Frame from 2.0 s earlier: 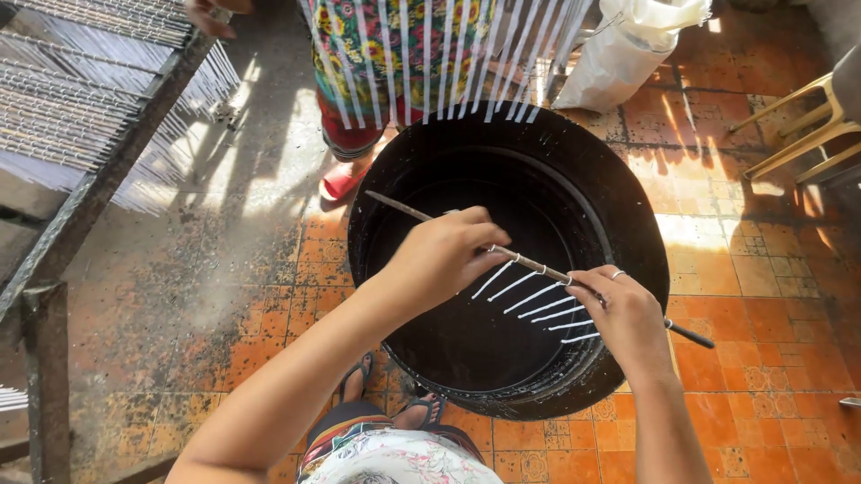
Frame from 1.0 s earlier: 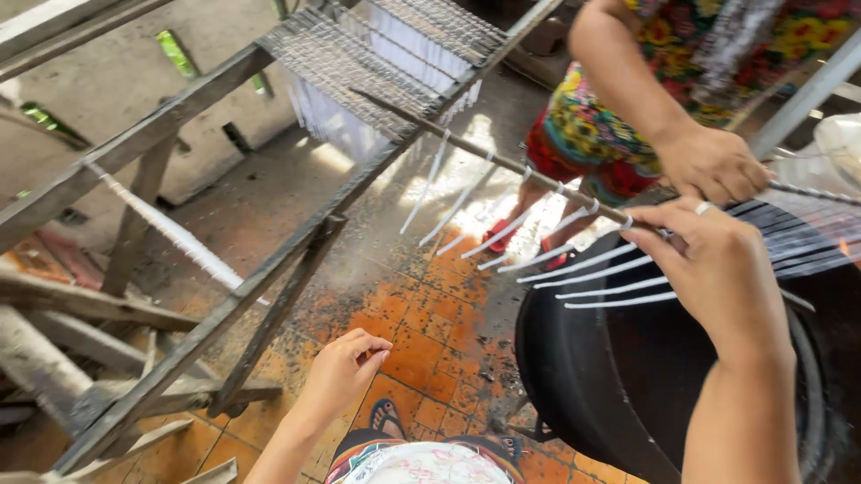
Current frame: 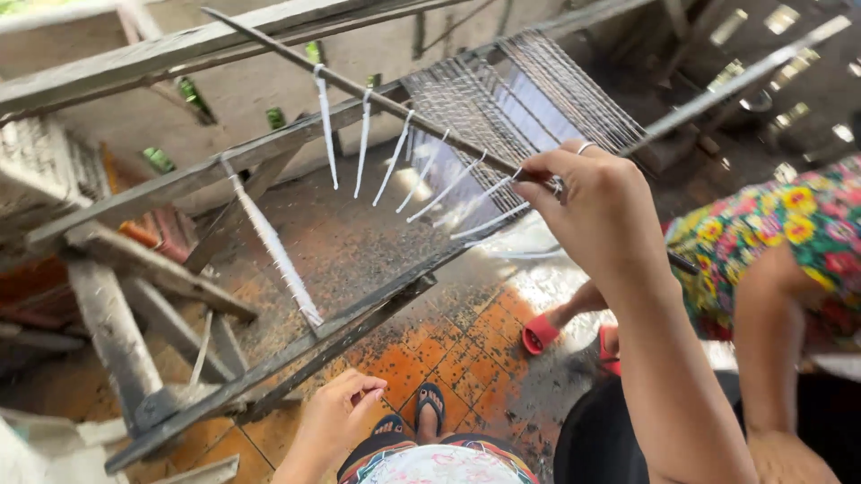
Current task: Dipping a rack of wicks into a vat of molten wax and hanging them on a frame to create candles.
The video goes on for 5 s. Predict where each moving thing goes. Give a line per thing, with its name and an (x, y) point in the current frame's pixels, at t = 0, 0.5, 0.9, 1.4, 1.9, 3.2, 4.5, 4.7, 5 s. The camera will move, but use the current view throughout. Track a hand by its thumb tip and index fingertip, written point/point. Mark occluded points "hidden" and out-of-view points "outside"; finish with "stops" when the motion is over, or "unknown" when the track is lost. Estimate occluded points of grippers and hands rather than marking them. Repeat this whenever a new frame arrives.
wooden rod with about ten wicks: (464, 145) (762, 390) outside outside outside outside (286, 124) (313, 133) (330, 164)
left hand: (378, 391)/(386, 387) (537, 449)/(544, 454) outside outside outside outside (313, 118)/(301, 119) (319, 129)/(314, 135) (328, 164)/(332, 170)
right hand: (515, 188)/(525, 173) outside outside outside outside outside unknown

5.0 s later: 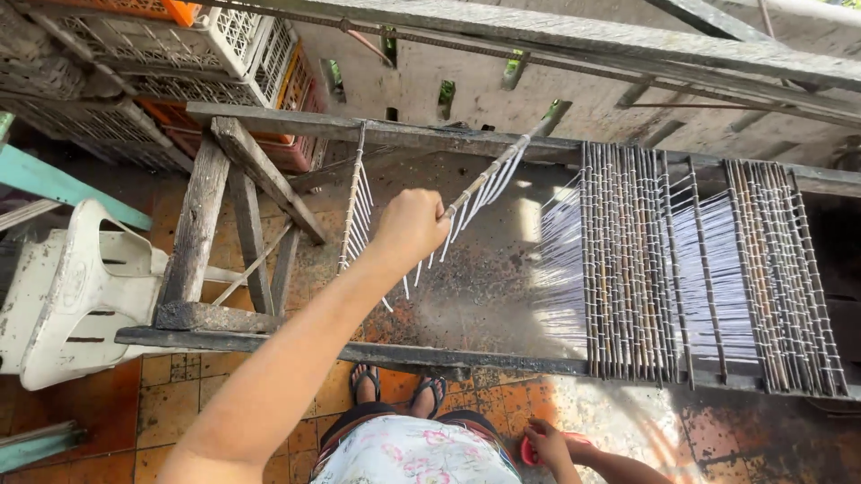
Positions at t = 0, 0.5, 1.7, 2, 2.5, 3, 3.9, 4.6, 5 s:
wooden rod with about ten wicks: (444, 216) (403, 246) (381, 238) (380, 235) (357, 246) stops
wooden rod with many white wicks: (587, 258) (587, 258) (587, 258) (587, 258) (587, 258) (587, 258) (589, 257) (570, 233) (594, 237)
left hand: (439, 222)/(437, 231) (403, 242)/(395, 250) (373, 237)/(366, 244) (373, 238)/(365, 241) (472, 253)/(474, 251) (591, 299)/(585, 282) (591, 282)/(582, 278) (577, 253)/(564, 249) (583, 270)/(578, 257)
right hand: (527, 431)/(528, 423) (524, 447)/(525, 441) (501, 442)/(504, 438) (500, 443)/(506, 439) (637, 429)/(657, 431) (626, 335)/(638, 323) (647, 305)/(677, 300) (663, 349)/(693, 344) outside

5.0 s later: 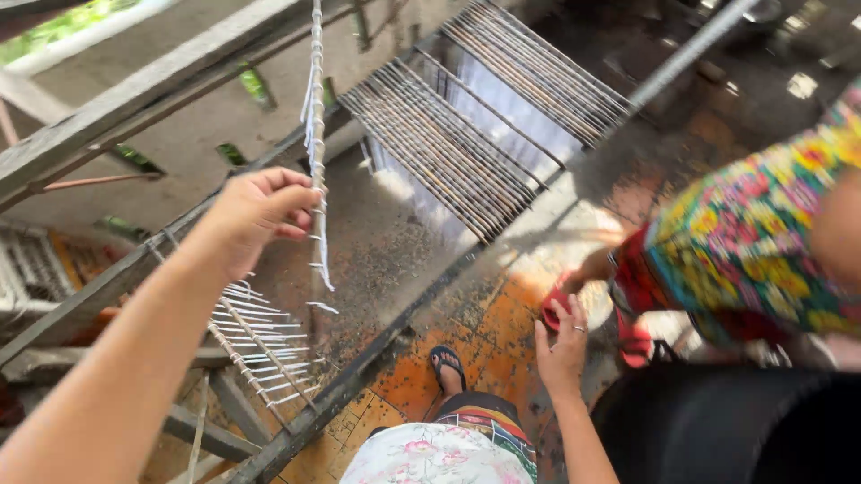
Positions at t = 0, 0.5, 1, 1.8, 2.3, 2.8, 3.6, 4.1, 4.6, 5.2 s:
wooden rod with many white wicks: (318, 168) outside outside outside outside outside outside outside outside outside
left hand: (322, 198)/(317, 192) outside outside outside outside outside outside outside outside outside
right hand: (537, 324)/(552, 303) outside unknown

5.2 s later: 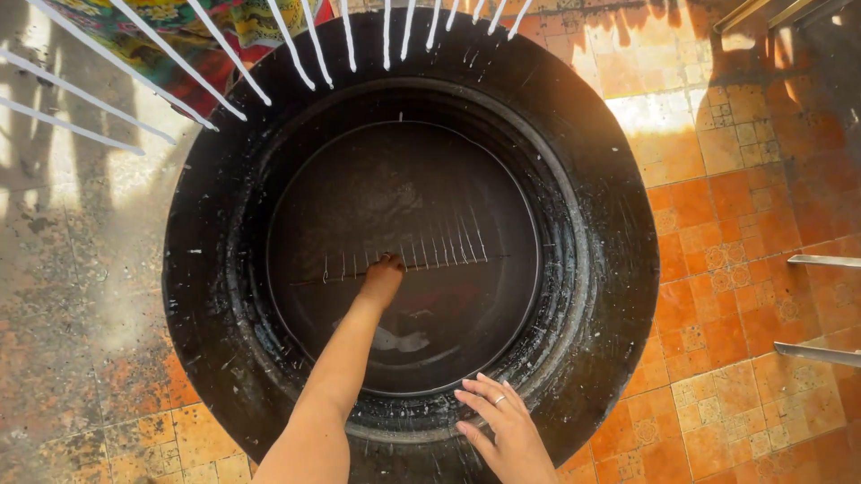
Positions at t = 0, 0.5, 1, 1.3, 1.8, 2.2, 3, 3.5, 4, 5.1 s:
wooden rod with many white wicks: (401, 269) (404, 262) (414, 279) (424, 299) (451, 442) (479, 451) (477, 466) (477, 445) (501, 436) (485, 439)
left hand: (386, 277)/(397, 269) (388, 272)/(399, 263) (406, 280)/(403, 286) (416, 310)/(413, 304) (443, 440)/(435, 431) (454, 442)/(443, 429) (426, 481)/(430, 453) (444, 461)/(442, 444) (466, 451)/(466, 437) (458, 454)/(449, 440)
right hand: (460, 424)/(455, 392) (456, 418)/(449, 387) (507, 416)/(501, 382) (576, 382)/(579, 348) (704, 474)/(695, 447) outside/(705, 482) outside/(687, 474) outside/(412, 472) (422, 424)/(420, 414) (442, 479)/(452, 478)

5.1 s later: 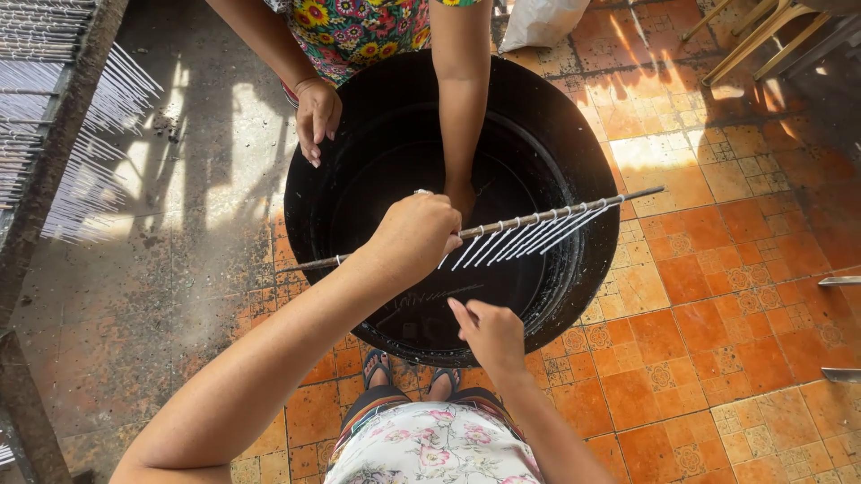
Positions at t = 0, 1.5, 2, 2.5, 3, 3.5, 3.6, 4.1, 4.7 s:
wooden rod with many white wicks: (471, 231) (434, 231) (434, 248) (435, 243) (428, 190) (446, 177) (447, 180) (440, 190) (441, 207)
left hand: (455, 242)/(450, 233) (419, 240)/(424, 237) (419, 258)/(426, 251) (417, 251)/(425, 245) (419, 199)/(415, 197) (430, 186)/(429, 179) (430, 188)/(429, 180) (425, 197)/(425, 187) (404, 211)/(401, 206)
right hand: (451, 307)/(459, 319) (489, 292)/(486, 281) (485, 298)/(500, 316) (486, 301)/(500, 322) (523, 240)/(520, 223) (555, 182)/(552, 168) (567, 185)/(561, 174) (574, 197)/(563, 181) (583, 217)/(571, 202)

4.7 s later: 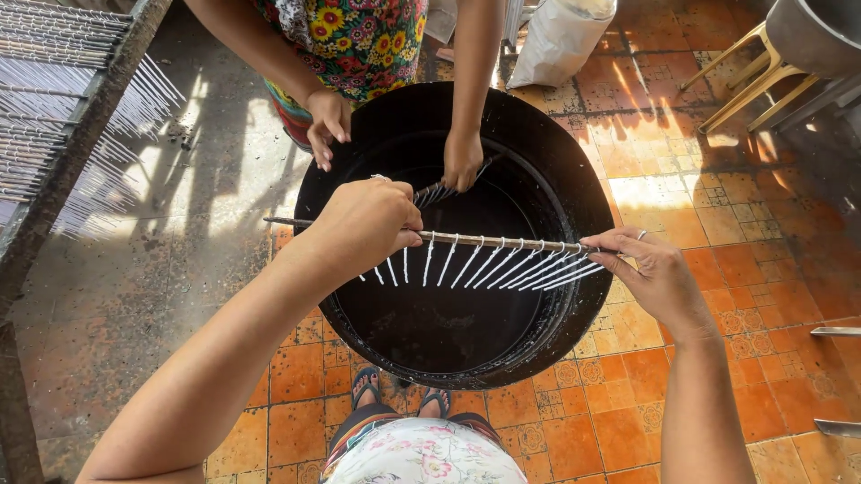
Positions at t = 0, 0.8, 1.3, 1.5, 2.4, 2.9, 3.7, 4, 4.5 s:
wooden rod with many white wicks: (455, 238) (467, 259) (467, 288) (456, 281) (437, 261) (436, 261) (451, 202) (466, 211) (469, 232)
left hand: (419, 240)/(416, 235) (463, 267)/(461, 261) (458, 294)/(456, 292) (458, 284)/(456, 281) (424, 265)/(434, 262) (422, 268)/(432, 263) (452, 211)/(450, 206) (466, 220)/(467, 211) (464, 241)/(467, 234)
right hand: (594, 258)/(582, 243) (576, 268)/(565, 255) (555, 294)/(552, 283) (545, 294)/(550, 266) (488, 303)/(491, 289) (478, 317)/(480, 302) (537, 245)/(544, 227) (555, 227)/(559, 206) (562, 249)/(559, 236)

